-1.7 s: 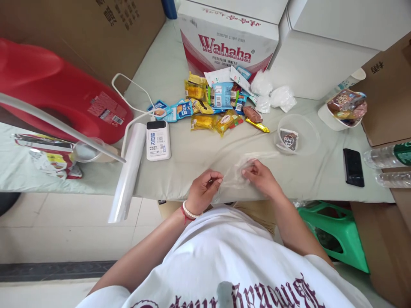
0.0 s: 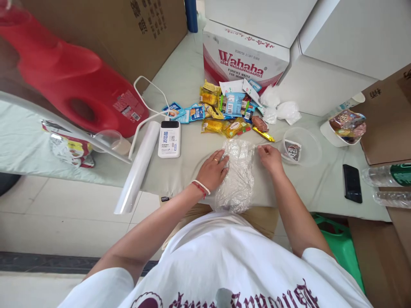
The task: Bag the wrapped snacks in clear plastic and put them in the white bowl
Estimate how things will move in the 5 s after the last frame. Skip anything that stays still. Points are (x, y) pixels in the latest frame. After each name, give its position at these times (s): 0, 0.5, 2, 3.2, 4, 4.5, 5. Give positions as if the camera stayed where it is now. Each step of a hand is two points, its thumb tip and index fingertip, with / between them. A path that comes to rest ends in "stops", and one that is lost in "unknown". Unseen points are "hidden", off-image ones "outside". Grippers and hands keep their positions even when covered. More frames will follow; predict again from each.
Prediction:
clear plastic sheet: (236, 175) (237, 181) (225, 171) (230, 164) (234, 164) (229, 170) (229, 170)
light blue snack packet: (234, 104) (234, 104) (234, 104) (234, 104) (234, 104) (231, 133) (227, 165)
left hand: (227, 168)/(230, 158) (242, 166)/(241, 169) (233, 144)/(231, 151) (207, 148)/(203, 149) (204, 172)/(208, 157) (206, 176)/(209, 160) (207, 175)/(209, 159)
right hand: (258, 146)/(257, 151) (251, 158)/(247, 157) (236, 149)/(236, 148) (263, 134)/(264, 136) (266, 146)/(266, 146) unknown

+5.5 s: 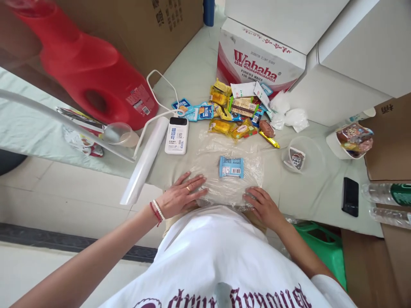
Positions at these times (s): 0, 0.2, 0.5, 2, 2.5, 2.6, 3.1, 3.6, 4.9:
clear plastic sheet: (229, 171) (228, 171) (232, 160) (227, 167) (230, 169) (238, 170) (241, 172) (229, 160) (296, 153)
light blue snack packet: (231, 168) (231, 168) (231, 168) (228, 168) (230, 169) (237, 171) (237, 170) (229, 160) (296, 153)
left hand: (199, 202)/(208, 193) (199, 187)/(203, 188) (205, 150)/(202, 153) (213, 159)/(215, 165) (221, 163)/(221, 163) (232, 168)/(233, 169) (236, 173)/(238, 170) (216, 186)/(225, 185) (205, 177)/(210, 176)
right hand: (249, 208)/(242, 198) (254, 202)/(247, 200) (262, 163)/(259, 163) (240, 177)/(226, 174) (241, 176)/(227, 176) (240, 177)/(229, 178) (255, 171)/(253, 169) (218, 165)/(222, 162) (338, 155)/(335, 154)

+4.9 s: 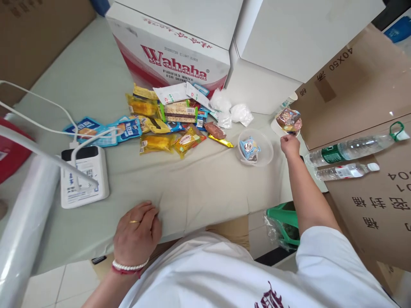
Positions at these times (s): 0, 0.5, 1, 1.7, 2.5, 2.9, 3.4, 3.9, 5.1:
white paper bowl with printed lid: (287, 123) (288, 115) (288, 104) (289, 114) stops
clear plastic sheet: (224, 120) (224, 120) (224, 120) (220, 117) (201, 196) (200, 202) (196, 210) (176, 179) (194, 185)
left hand: (154, 215)/(160, 211) (155, 212)/(160, 210) (153, 215)/(161, 211) (153, 216)/(161, 213) (192, 200)/(190, 206) (201, 207)/(194, 199) (185, 209)/(185, 210) (168, 211)/(177, 198) (181, 214)/(176, 217)

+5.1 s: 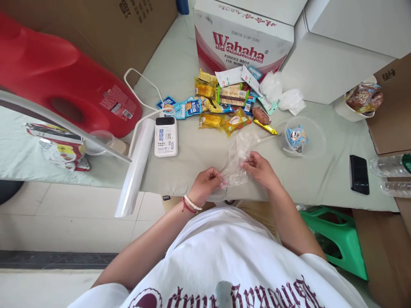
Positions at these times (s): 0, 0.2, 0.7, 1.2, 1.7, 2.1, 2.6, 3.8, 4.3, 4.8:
clear plastic sheet: (237, 160) (237, 149) (236, 171) (243, 167) (234, 168) (233, 161) (237, 165) (231, 168) (234, 162) (233, 160)
yellow snack packet with white label: (236, 121) (236, 121) (236, 121) (236, 121) (236, 121) (236, 121) (236, 121) (236, 121) (236, 121) (234, 168)
left hand: (225, 180)/(220, 181) (220, 181)/(217, 175) (223, 155)/(221, 159) (228, 161)/(225, 165) (204, 150)/(202, 155) (198, 149)/(193, 143) (217, 186)/(213, 160) (204, 203)/(210, 187) (203, 160)/(201, 167) (216, 167)/(224, 162)
right hand: (241, 163)/(243, 158) (235, 160)/(235, 162) (248, 167)/(248, 169) (242, 152)/(245, 163) (262, 155)/(263, 160) (265, 147)/(268, 150) (272, 163)/(272, 159) (244, 202)/(241, 181) (261, 165)/(260, 171) (233, 144)/(232, 134)

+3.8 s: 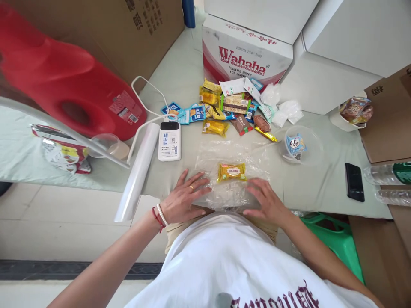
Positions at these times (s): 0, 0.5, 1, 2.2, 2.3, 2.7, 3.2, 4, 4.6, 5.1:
clear plastic sheet: (232, 174) (235, 168) (234, 165) (243, 171) (241, 170) (236, 168) (275, 162) (306, 152) stops
yellow snack packet with white label: (232, 172) (232, 172) (235, 173) (240, 170) (239, 170) (236, 168) (274, 162) (306, 152) stops
clear plastic sheet: (279, 117) (279, 117) (279, 117) (279, 117) (279, 117) (279, 117) (279, 117) (280, 116) (257, 151) (238, 171)
left hand: (204, 208)/(211, 192) (205, 165)/(202, 172) (218, 173)/(226, 167) (233, 166)/(233, 172) (234, 168)/(234, 170) (233, 169)/(226, 164) (247, 189)/(248, 168) (205, 180)/(206, 176) (241, 175)/(241, 178) (237, 179)/(233, 183)
right hand: (245, 207)/(242, 186) (261, 171)/(260, 177) (234, 150)/(233, 140) (237, 184)/(230, 176) (247, 176)/(244, 165) (249, 171)/(243, 169) (286, 164)/(289, 155) (290, 121)/(290, 118) (260, 162)/(261, 162) (249, 177)/(250, 181)

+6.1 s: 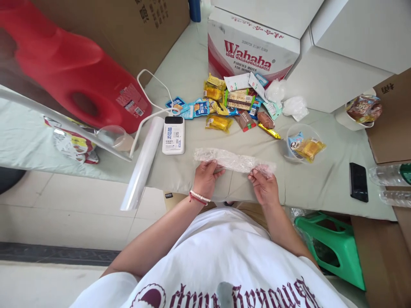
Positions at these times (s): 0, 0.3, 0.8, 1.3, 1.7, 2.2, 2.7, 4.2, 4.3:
clear plastic sheet: (235, 161) (242, 172) (230, 168) (230, 168) (250, 176) (245, 181) (240, 170) (235, 165) (234, 168)
left hand: (219, 159)/(214, 164) (228, 160)/(222, 167) (236, 174)/(232, 174) (236, 172)/(232, 175) (226, 169)/(221, 171) (230, 171)/(224, 175) (233, 165)/(230, 174) (221, 152)/(222, 160) (215, 151)/(216, 157)
right hand: (252, 169)/(256, 169) (260, 191)/(265, 204) (238, 175)/(238, 176) (239, 174)/(242, 175) (259, 167)/(261, 171) (247, 159)/(247, 164) (254, 151)/(255, 154) (241, 161)/(249, 161) (241, 163)/(250, 158)

